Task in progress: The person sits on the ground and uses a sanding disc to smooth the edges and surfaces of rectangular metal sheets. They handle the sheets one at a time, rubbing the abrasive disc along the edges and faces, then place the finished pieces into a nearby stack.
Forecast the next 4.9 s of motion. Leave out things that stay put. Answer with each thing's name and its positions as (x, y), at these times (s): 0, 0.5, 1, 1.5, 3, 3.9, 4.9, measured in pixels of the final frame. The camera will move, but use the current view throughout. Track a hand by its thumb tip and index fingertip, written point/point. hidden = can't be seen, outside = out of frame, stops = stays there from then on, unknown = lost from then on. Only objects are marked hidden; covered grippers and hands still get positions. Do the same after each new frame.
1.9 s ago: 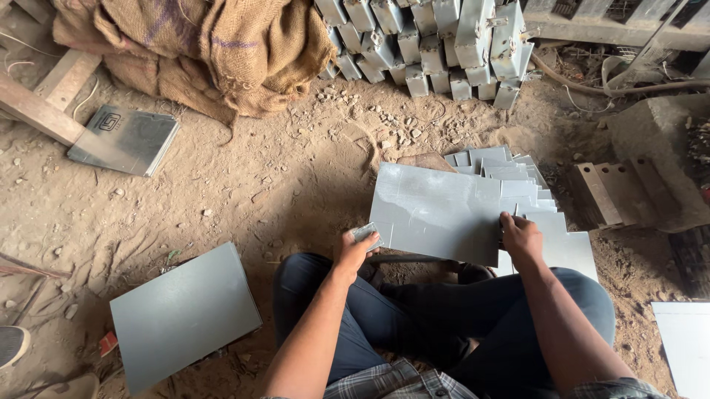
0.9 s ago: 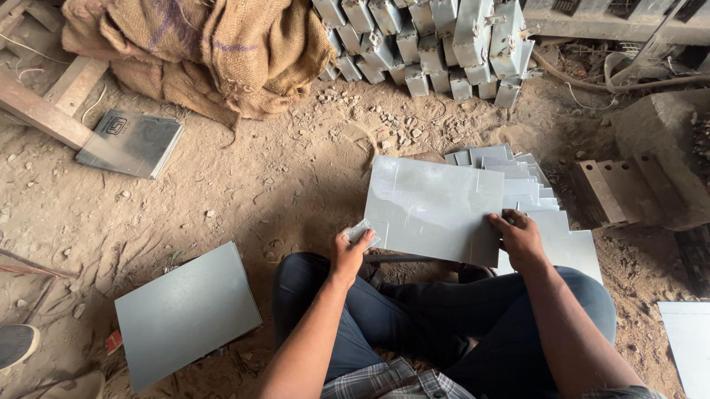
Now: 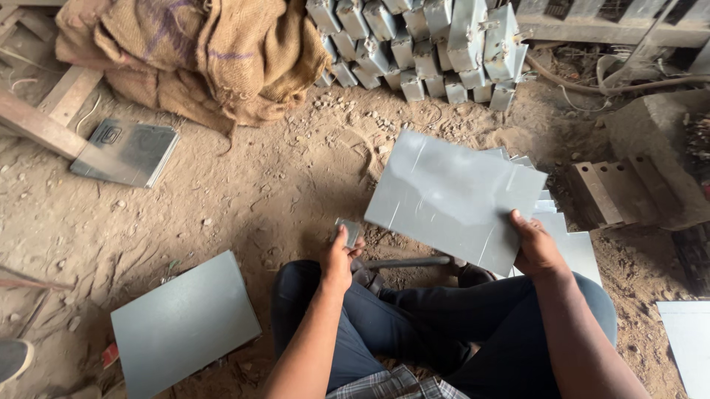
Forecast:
scribed rectangular metal sheet: (455, 201) (500, 169) (446, 234) (423, 262) stops
small square metal piece: (347, 233) (351, 234) hidden hidden (342, 247) stops
small dark hand tool: hidden hidden hidden (529, 231) (419, 255) (415, 316) (415, 273)
left hand: (344, 228)/(356, 232) (351, 230)/(359, 235) (361, 244)/(374, 242) (374, 255)/(369, 246) (385, 265)/(381, 262) stops
right hand: (514, 211)/(497, 214) (574, 206)/(548, 193) (514, 221)/(498, 231) (503, 222)/(508, 218) (419, 257)/(424, 257) (414, 326)/(414, 316) (406, 275)/(409, 265)

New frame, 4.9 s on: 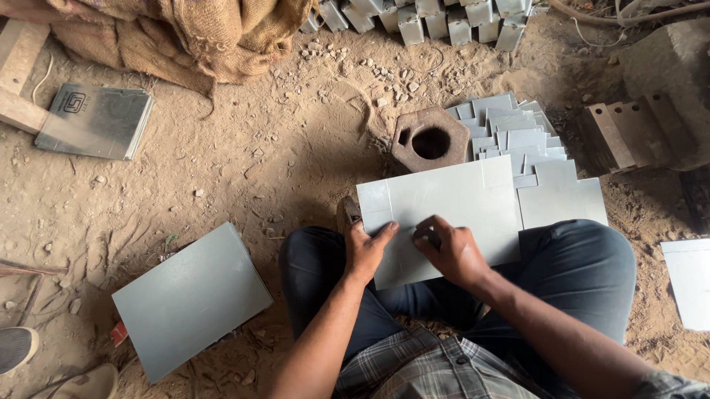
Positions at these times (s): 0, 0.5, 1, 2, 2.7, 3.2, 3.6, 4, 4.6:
scribed rectangular metal sheet: (439, 221) (441, 222) (439, 223) (443, 220) (443, 218) (439, 226) (595, 168) outside outside
small square metal piece: (351, 211) (354, 211) (352, 213) (358, 210) hidden hidden (348, 230) (358, 236) (359, 232)
small dark hand tool: (428, 234) (439, 230) (458, 219) (525, 210) (557, 190) hidden hidden hidden hidden
left hand: (395, 224)/(394, 222) (398, 224)/(394, 223) (397, 226)/(394, 224) (389, 221)/(392, 221) (371, 219)/(377, 229) (346, 216)/(366, 212) (341, 217)/(353, 216) (355, 210)/(372, 213) (362, 208)/(374, 214)
right hand: (419, 236)/(421, 226) (435, 232)/(437, 220) (449, 227)/(453, 214) (511, 204)/(514, 194) (558, 189)/(554, 183) (509, 212)/(507, 220) (667, 227)/(644, 228) outside (686, 241)/(651, 236)

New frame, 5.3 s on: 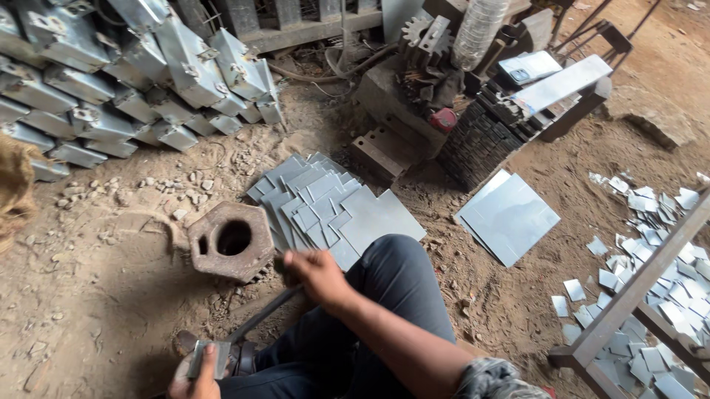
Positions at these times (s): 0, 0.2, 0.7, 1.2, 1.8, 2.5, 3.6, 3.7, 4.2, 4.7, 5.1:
small square metal piece: (210, 359) (215, 347) (161, 376) outside hidden hidden hidden hidden outside hidden hidden
left hand: (212, 345)/(211, 341) (216, 346)/(208, 343) (153, 378)/(148, 365) outside outside outside outside outside outside outside (137, 386)/(143, 376)
right hand: (288, 257)/(281, 262) (282, 288)/(288, 283) (291, 289)/(294, 289) (291, 289)/(291, 289) (295, 291)/(299, 287) (285, 300)/(286, 298) (280, 297)/(278, 294) (279, 297)/(277, 294) (282, 292)/(280, 290) (285, 295)/(283, 297) (272, 291)/(274, 296)

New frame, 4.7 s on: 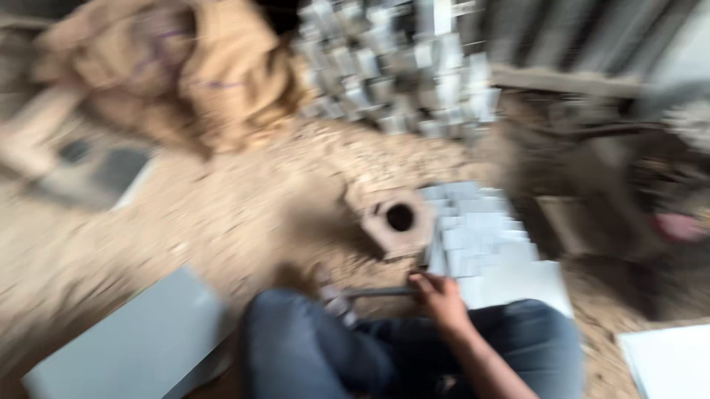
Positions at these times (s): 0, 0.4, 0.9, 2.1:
plain rectangular metal sheet: (128, 341) (164, 302) (207, 254) (413, 224)
left hand: (205, 351)/(212, 344) (286, 283)/(290, 279) (301, 265)/(305, 260) (359, 263)/(360, 263)
right hand: (417, 279)/(413, 280) (412, 268)/(410, 274) (419, 275)/(414, 274) (453, 248)/(449, 243)

